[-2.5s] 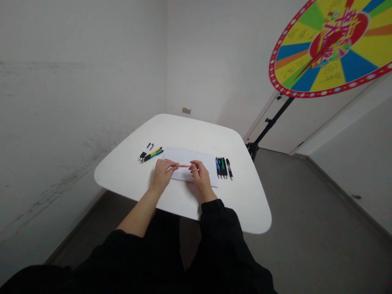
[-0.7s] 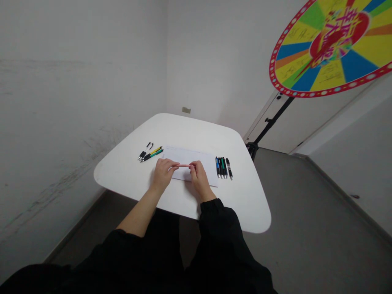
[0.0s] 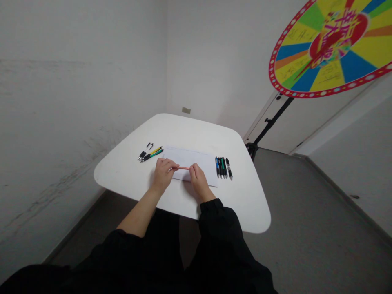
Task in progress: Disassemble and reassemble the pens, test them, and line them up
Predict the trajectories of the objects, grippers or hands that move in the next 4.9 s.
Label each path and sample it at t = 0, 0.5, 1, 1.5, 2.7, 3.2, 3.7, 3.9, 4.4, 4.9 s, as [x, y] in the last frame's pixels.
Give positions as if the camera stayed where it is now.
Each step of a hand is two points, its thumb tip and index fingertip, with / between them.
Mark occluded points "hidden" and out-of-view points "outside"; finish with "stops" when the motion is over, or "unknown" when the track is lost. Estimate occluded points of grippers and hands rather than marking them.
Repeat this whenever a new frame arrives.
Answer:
pink pen: [183, 168] [186, 167] [185, 168] [184, 168] [203, 163] [202, 164] [204, 166] [207, 163] [194, 144] [188, 144]
left hand: [178, 166]/[179, 168] [181, 168]/[182, 165] [179, 167]/[181, 166] [180, 169]/[181, 168] [171, 163]/[171, 156] [171, 163]/[172, 156] [173, 168]/[179, 165] [176, 170]/[181, 165] stops
right hand: [191, 167]/[191, 173] [197, 165]/[196, 170] [195, 166]/[193, 171] [185, 170]/[184, 169] [199, 164]/[216, 153] [199, 164]/[216, 154] [197, 162]/[200, 162] [198, 157]/[199, 160] [185, 143]/[184, 147] [182, 145]/[182, 150]

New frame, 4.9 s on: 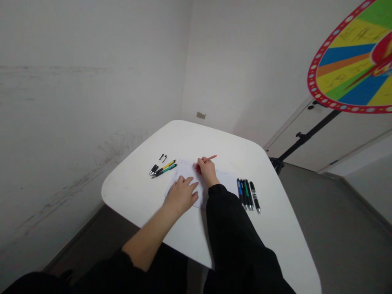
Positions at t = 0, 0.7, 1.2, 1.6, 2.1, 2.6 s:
left hand: [196, 192]/[199, 184] [196, 181]/[194, 171] stops

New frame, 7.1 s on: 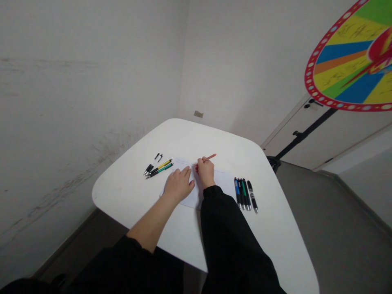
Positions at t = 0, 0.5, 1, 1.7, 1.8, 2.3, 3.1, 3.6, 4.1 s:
pink pen: [206, 159] [205, 159] [205, 159] [209, 165] [210, 166] [212, 180] [220, 190] hidden hidden

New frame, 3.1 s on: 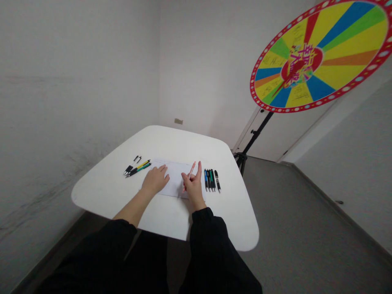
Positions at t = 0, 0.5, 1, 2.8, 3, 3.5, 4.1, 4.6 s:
pink pen: [189, 176] hidden hidden [221, 183] stops
green pen with black grip: [139, 170] [139, 170] [139, 170] [139, 170] [139, 170] [143, 168] [146, 174] [149, 180]
left hand: [168, 175]/[168, 168] [167, 175]/[167, 168] [167, 174]/[167, 168] [146, 166]/[145, 167] [139, 170]/[139, 169] [140, 170]/[139, 171] [153, 171]/[151, 171] [157, 180]/[155, 179]

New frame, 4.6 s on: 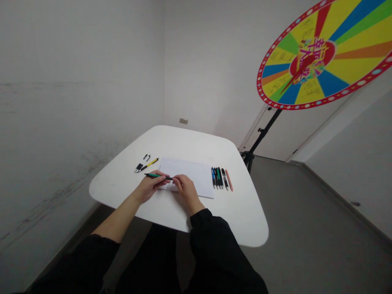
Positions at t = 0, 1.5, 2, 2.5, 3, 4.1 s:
right hand: [173, 178]/[171, 181] [176, 180]/[176, 176] [177, 180]/[177, 177] [179, 178]/[176, 183] [180, 177]/[177, 179] [178, 180]/[178, 176]

